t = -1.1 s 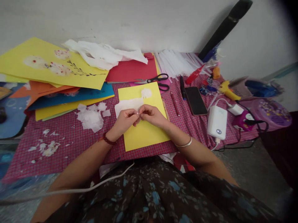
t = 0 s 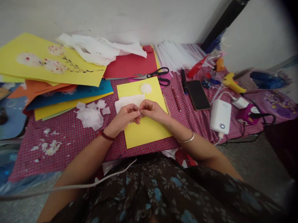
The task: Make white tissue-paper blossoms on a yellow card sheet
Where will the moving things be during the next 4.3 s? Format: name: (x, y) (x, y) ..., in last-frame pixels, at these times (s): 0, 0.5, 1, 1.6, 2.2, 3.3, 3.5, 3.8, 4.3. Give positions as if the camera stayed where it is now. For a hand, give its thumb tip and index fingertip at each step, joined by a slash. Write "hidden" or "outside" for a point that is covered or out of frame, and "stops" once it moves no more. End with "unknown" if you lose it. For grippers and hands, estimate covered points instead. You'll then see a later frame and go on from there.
right hand: (139, 112)/(141, 111) (139, 111)/(141, 111) (139, 115)/(140, 113) (137, 116)/(140, 111) (140, 107)/(141, 107) (140, 109)/(141, 108) (140, 110)/(141, 109) (140, 106)/(142, 108) (140, 109)/(141, 109)

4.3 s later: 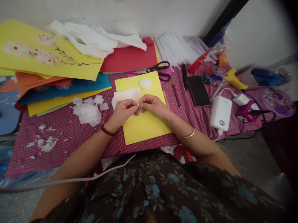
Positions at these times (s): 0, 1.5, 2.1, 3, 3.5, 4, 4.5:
left hand: (139, 107)/(139, 109) (138, 109)/(138, 110) (136, 103)/(133, 105) (137, 107)/(136, 108) (140, 106)/(136, 104) (134, 103)/(135, 106) (137, 104)/(137, 109)

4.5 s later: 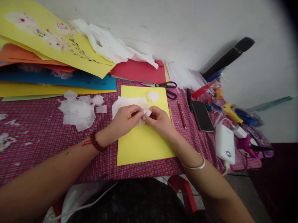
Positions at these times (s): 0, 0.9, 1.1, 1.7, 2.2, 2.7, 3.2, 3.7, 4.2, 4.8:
white tissue paper sheet: (134, 103) (136, 98) (138, 101) (140, 98) (145, 102) (143, 101) (143, 97) (144, 96) (135, 107) (132, 106)
left hand: (143, 113)/(142, 119) (142, 114)/(138, 112) (144, 118)/(139, 113) (142, 115)/(143, 114) (147, 120)/(144, 107) (146, 119)/(143, 118) (139, 113)/(142, 106) (140, 115)/(145, 108) (136, 95)/(138, 93) (134, 104)/(131, 99)
right hand: (140, 117)/(147, 116) (146, 114)/(149, 113) (146, 114)/(148, 113) (146, 115)/(149, 112) (151, 113)/(152, 111) (148, 113)/(152, 113) (146, 113)/(151, 112) (146, 114)/(152, 112) (159, 99)/(152, 98) (137, 102)/(137, 100)

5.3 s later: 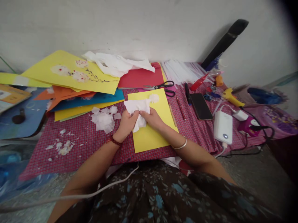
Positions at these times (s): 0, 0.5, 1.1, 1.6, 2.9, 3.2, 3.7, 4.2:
white tissue paper sheet: (138, 111) (140, 111) (140, 113) (141, 112) (142, 112) (142, 111) (143, 110) (142, 120)
left hand: (139, 111)/(141, 109) (138, 108)/(137, 106) (144, 115)/(142, 110) (140, 113)/(138, 109) (141, 114)/(141, 119) (144, 115)/(144, 120) (138, 109)/(137, 114) (141, 114)/(139, 105)
right hand: (138, 112)/(138, 110) (143, 108)/(142, 106) (139, 112)/(139, 110) (142, 109)/(141, 108) (140, 110)/(140, 109) (140, 108)/(140, 108) (150, 101)/(149, 100) (144, 110)/(149, 110)

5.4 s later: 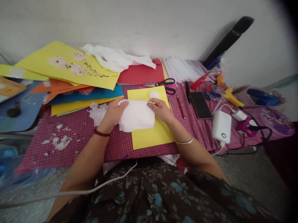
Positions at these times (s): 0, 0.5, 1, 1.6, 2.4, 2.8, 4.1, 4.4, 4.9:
white tissue paper sheet: (137, 116) (139, 122) (140, 124) (140, 124) (136, 118) (133, 109) (145, 105) (144, 105) (143, 113)
left hand: (130, 103)/(129, 102) (141, 115)/(140, 108) (139, 117)/(142, 112) (146, 114)/(146, 115) (132, 104)/(134, 106) (121, 99)/(121, 101) (135, 114)/(146, 106) (137, 114)/(148, 108) (143, 118)/(148, 110)
right hand: (146, 104)/(149, 108) (144, 106)/(148, 109) (145, 108)/(140, 109) (144, 106)/(147, 112) (150, 99)/(149, 101) (133, 124)/(135, 109) (145, 112)/(143, 110) (144, 112)/(143, 112) (144, 109)/(146, 113)

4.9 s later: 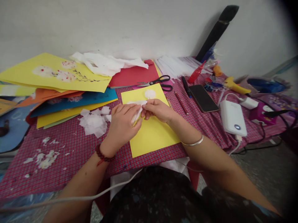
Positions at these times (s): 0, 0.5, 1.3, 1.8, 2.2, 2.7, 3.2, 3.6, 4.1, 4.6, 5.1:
white tissue paper sheet: (139, 112) (136, 126) (135, 130) stops
left hand: (139, 118)/(143, 109) (137, 116)/(136, 119) (141, 119)/(135, 120) (139, 114)/(136, 118) (137, 115)/(135, 117) (138, 117)/(135, 118) (139, 116)/(137, 117) (141, 120)/(138, 119) (141, 120)/(139, 121) (141, 120)/(139, 121) (142, 119)/(137, 116)
right hand: (139, 108)/(141, 112) (136, 117)/(141, 120) (142, 120)/(144, 122) (143, 120)/(145, 121) (141, 119)/(143, 120) (140, 118)/(142, 117) (142, 118)/(141, 116) (140, 121)/(141, 119) stops

